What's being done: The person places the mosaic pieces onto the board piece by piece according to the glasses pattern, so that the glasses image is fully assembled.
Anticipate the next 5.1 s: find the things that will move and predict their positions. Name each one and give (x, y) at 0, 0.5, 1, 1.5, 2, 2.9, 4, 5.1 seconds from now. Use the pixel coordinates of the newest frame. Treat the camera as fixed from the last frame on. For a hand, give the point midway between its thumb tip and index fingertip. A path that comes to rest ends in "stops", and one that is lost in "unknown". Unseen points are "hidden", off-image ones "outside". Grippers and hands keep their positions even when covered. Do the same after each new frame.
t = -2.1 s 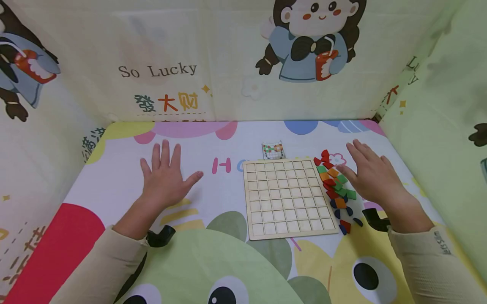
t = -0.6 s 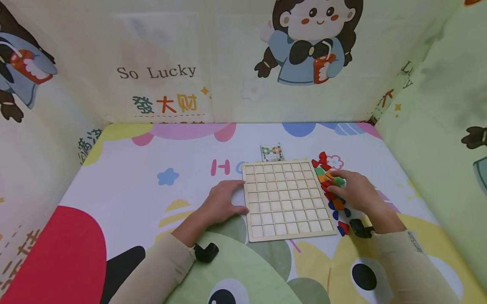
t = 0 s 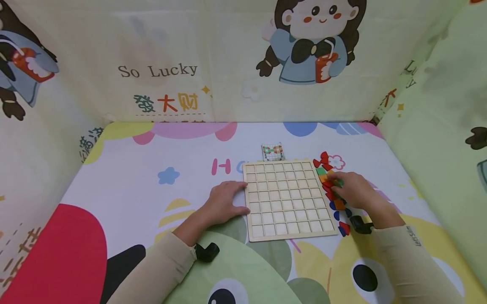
red quarter-circle mosaic piece: (328, 184) (326, 183) (304, 178) (274, 177) (265, 180) (261, 180) (252, 178) (252, 178)
right hand: (331, 185) (328, 185) (305, 181) (273, 181) (264, 182) (260, 179) (252, 178) (253, 178)

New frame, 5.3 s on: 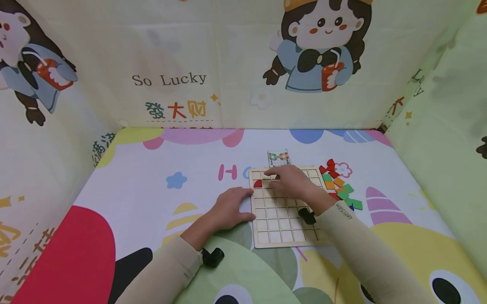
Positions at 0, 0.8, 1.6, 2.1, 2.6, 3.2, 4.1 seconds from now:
green square mosaic piece: (343, 195) hidden (342, 194) (339, 193) (325, 188) (292, 182) (269, 182)
right hand: (267, 180) (328, 185) (344, 197) (342, 196) (328, 189) (294, 180) (269, 182)

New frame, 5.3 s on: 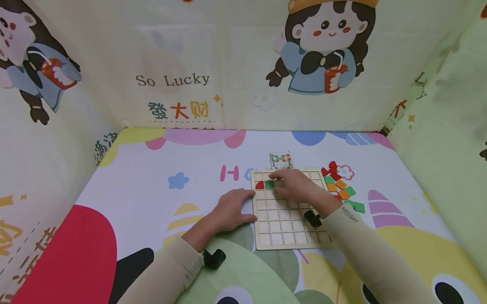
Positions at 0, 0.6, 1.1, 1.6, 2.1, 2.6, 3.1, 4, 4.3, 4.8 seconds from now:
red quarter-circle mosaic piece: (336, 177) hidden hidden (335, 175) (336, 174) (336, 174) (328, 172) (286, 178) (280, 181) (279, 182)
right hand: (272, 183) (307, 181) (330, 178) (336, 177) (339, 176) (341, 177) (329, 175) (286, 181) (280, 183) (278, 185)

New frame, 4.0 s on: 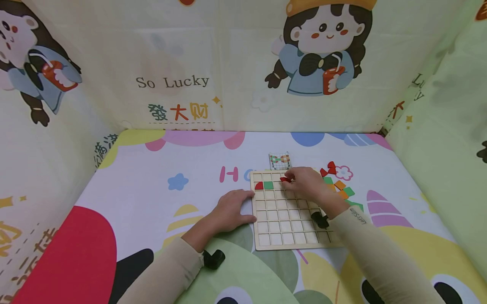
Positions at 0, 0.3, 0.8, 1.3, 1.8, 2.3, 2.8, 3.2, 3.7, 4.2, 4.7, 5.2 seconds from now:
green square mosaic piece: (348, 192) (348, 192) (348, 192) (348, 192) (348, 192) (348, 192) (348, 192) (348, 192) (348, 191) (348, 190) (349, 191) (337, 187)
right hand: (285, 182) (279, 184) (277, 186) (277, 185) (277, 186) (290, 183) (326, 184) (347, 191) (350, 193) (353, 194) (352, 193) (340, 191)

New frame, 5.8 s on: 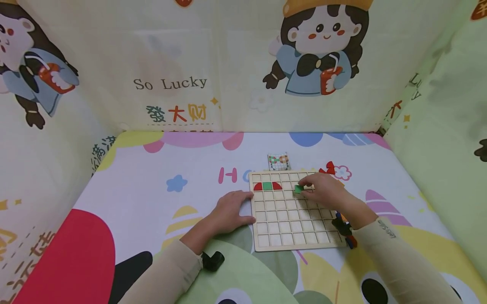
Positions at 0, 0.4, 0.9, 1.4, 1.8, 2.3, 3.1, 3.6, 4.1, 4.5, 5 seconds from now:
green square mosaic piece: (298, 189) (283, 195) (279, 195) stops
green square mosaic piece: (346, 204) (346, 204) (346, 204) (346, 204) (346, 204) (346, 204) (346, 204) (346, 204) (346, 202) (345, 198) (330, 193)
right hand: (302, 192) (285, 196) (281, 198) (279, 196) (278, 197) (290, 190) (333, 192) (347, 201) (349, 206) (347, 202) (331, 197)

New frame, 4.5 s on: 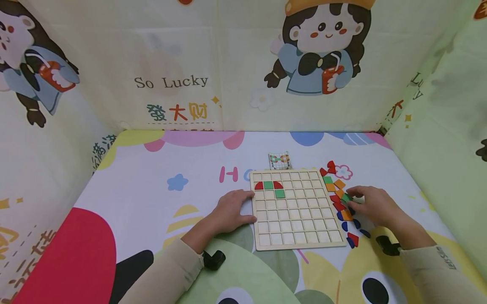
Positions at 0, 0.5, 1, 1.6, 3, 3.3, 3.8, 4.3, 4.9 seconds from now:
green square mosaic piece: (346, 198) (331, 193) (312, 191) (283, 192) (262, 195) stops
right hand: (348, 202) (333, 196) (314, 192) (285, 194) (262, 197) (260, 198) (262, 195) (261, 197) (265, 194)

